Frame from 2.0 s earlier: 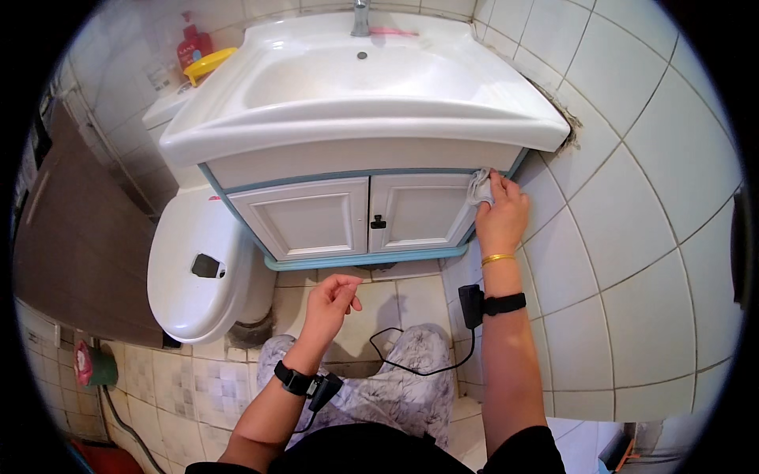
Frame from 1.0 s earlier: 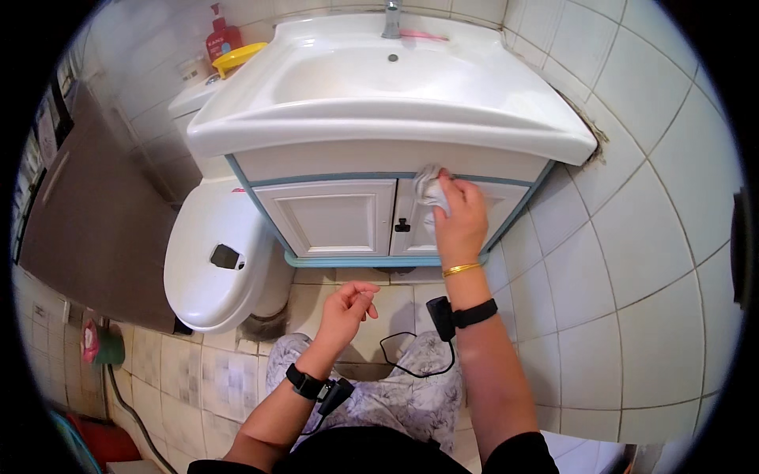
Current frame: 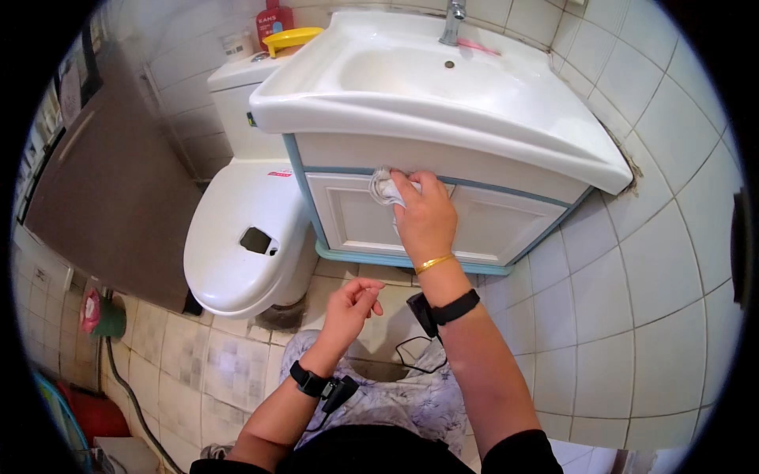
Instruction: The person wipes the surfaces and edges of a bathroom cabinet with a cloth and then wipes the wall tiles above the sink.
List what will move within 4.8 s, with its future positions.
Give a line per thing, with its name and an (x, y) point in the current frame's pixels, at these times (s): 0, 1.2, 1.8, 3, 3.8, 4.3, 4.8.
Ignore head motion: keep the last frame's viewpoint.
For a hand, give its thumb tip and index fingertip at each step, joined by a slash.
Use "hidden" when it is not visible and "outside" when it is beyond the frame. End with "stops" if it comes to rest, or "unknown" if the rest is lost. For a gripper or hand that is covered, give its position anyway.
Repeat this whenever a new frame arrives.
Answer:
white cleaning cloth: (385, 188) (363, 184) (401, 192) (461, 230) (475, 229) (520, 215) (508, 255)
left hand: (374, 289)/(381, 286) (335, 290)/(342, 286) (349, 292)/(356, 288) (379, 299)/(385, 297) (385, 307)/(391, 305) (395, 306)/(400, 304) (401, 312)/(406, 311)
right hand: (405, 206)/(398, 173) (380, 196)/(370, 169) (422, 200)/(409, 181) (466, 242)/(470, 222) (479, 239)/(485, 222) (527, 231)/(532, 213) (513, 263)/(521, 250)

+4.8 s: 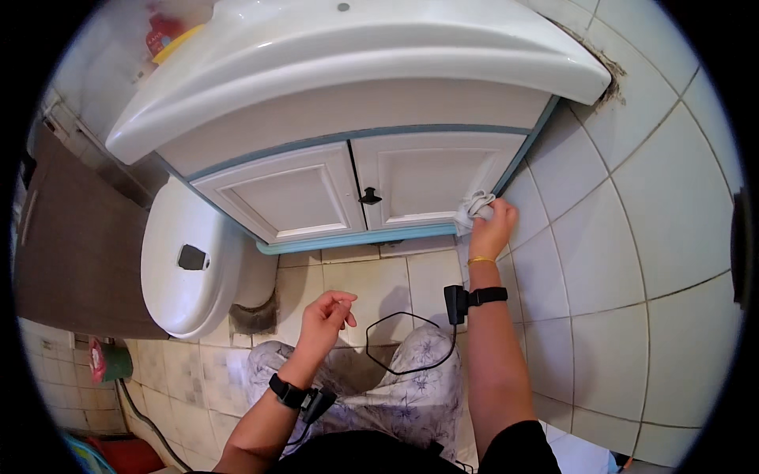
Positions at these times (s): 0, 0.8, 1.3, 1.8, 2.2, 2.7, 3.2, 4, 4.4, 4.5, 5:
white cleaning cloth: (474, 210) (423, 218) (418, 221) (416, 220) (412, 184) (397, 230) (427, 207) (407, 232) (468, 219) (447, 230) (450, 229)
left hand: (349, 302)/(356, 300) (342, 306)/(349, 304) (335, 305)/(342, 302) (344, 310)/(350, 307) (347, 313)/(354, 311) (346, 315)/(352, 312) (339, 317)/(346, 313) (334, 318)/(341, 315) (346, 317)/(352, 314) stops
right hand: (483, 217)/(490, 201) (432, 220)/(443, 211) (423, 220)/(437, 215) (423, 221)/(437, 210) (417, 193)/(427, 174) (410, 241)/(406, 228) (438, 216)/(439, 200) (414, 230)/(428, 216) (470, 221)/(481, 213) (456, 231)/(463, 220) (454, 230)/(464, 223)

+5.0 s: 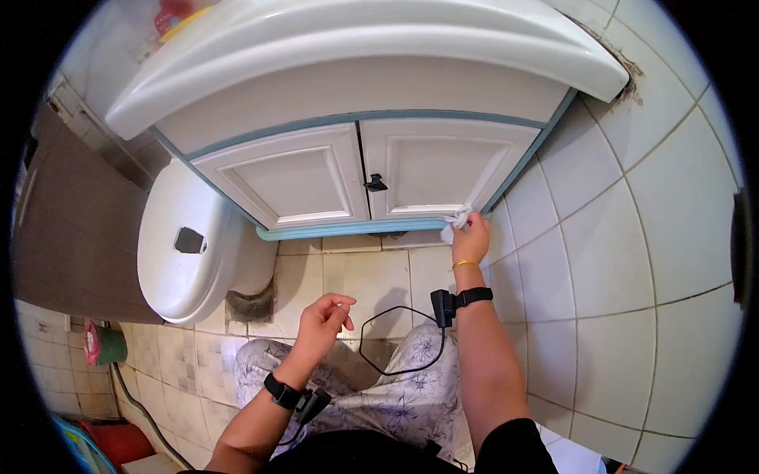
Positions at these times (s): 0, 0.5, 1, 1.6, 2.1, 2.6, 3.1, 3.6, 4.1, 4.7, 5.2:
white cleaning cloth: (455, 223) (394, 225) (384, 230) (369, 230) (312, 233) (288, 235) (291, 234) (277, 232) (288, 231) (286, 230) (323, 243)
left hand: (347, 305)/(354, 302) (340, 307)/(346, 304) (327, 297)/(334, 294) (366, 255)/(352, 231) (318, 247)/(299, 239) (285, 240)/(277, 235) (284, 239)/(275, 238) (266, 232)/(261, 234) (284, 234)/(275, 234) (286, 227)/(282, 230) (317, 250)/(313, 244)
right hand: (460, 224)/(470, 217) (397, 230)/(403, 220) (385, 227)/(394, 221) (369, 227)/(381, 222) (305, 234)/(318, 233) (332, 247)/(330, 233) (363, 246)/(363, 232) (363, 249)/(362, 238) (355, 253)/(352, 241) (375, 256)/(373, 245) (335, 250)/(341, 240)

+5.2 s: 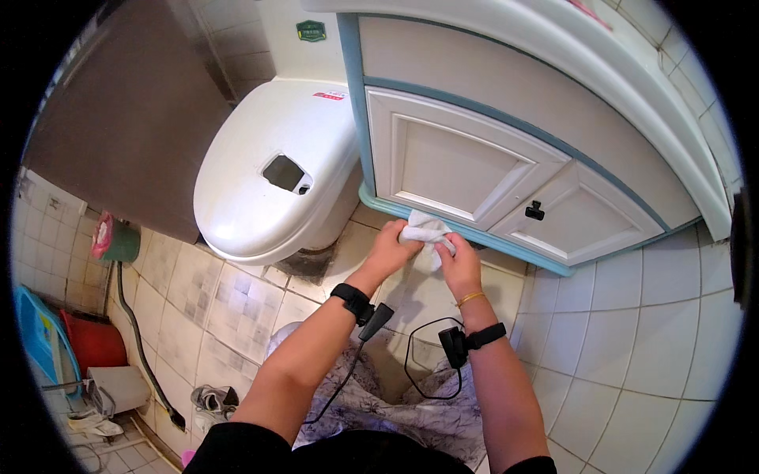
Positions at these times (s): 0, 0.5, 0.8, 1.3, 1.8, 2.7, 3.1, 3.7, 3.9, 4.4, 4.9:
white cleaning cloth: (426, 232) (362, 211) (383, 201) (444, 217) (412, 201) (437, 204) (459, 209) (519, 177) (508, 179) (526, 151) (501, 153)
left hand: (416, 237)/(412, 228) (369, 208)/(367, 209) (392, 219)/(384, 205) (434, 239)/(438, 232) (412, 222)/(415, 209) (435, 228)/(441, 217) (460, 234)/(464, 223) (520, 194)/(512, 170) (513, 195)/(512, 169) (517, 187)/(533, 179) (501, 184)/(514, 178)
right hand: (438, 245)/(445, 237) (439, 241)/(446, 235) (463, 250)/(468, 236) (483, 256)/(490, 239) (488, 263)/(505, 241) (491, 262)/(501, 243) (487, 262)/(500, 240) (485, 264)/(496, 247) (483, 264)/(494, 248) stops

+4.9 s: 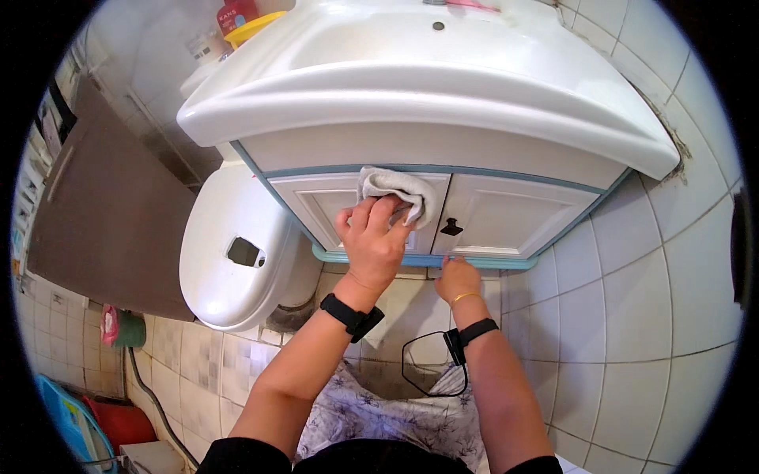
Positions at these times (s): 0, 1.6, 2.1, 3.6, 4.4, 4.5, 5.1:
white cleaning cloth: (397, 191) (382, 185) (421, 184) (395, 208) (335, 215) (333, 210) (365, 208)
left hand: (406, 218)/(415, 209) (397, 218)/(405, 206) (417, 217)/(430, 204) (397, 238)/(396, 224) (360, 233)/(348, 221) (358, 230)/(345, 216) (379, 230)/(373, 214)

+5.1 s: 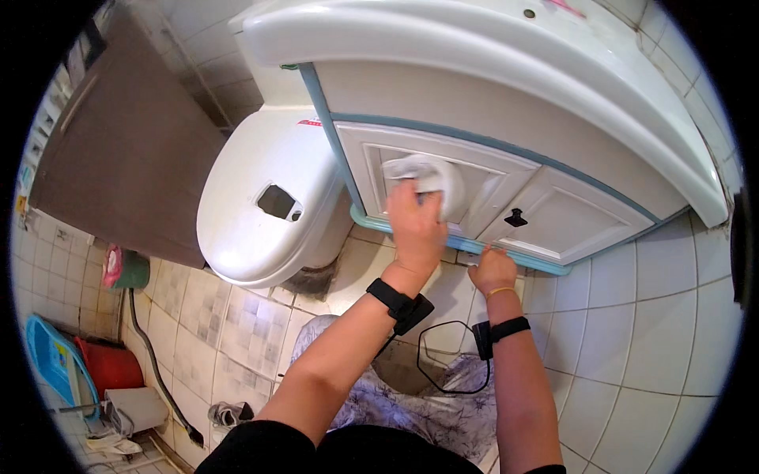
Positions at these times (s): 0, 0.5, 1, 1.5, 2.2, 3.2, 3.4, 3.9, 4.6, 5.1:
white cleaning cloth: (427, 178) (369, 160) (368, 163) (390, 219) (445, 230) (453, 243) (429, 238) (440, 241) (384, 229) (389, 231)
left hand: (437, 205)/(437, 185) (380, 194)/(381, 175) (386, 193)/(384, 170) (392, 241)/(394, 231) (433, 248)/(441, 240) (446, 260)/(451, 251) (422, 255)/(427, 248) (433, 255)/(436, 251) (389, 246)/(391, 241) (387, 248)/(390, 239)

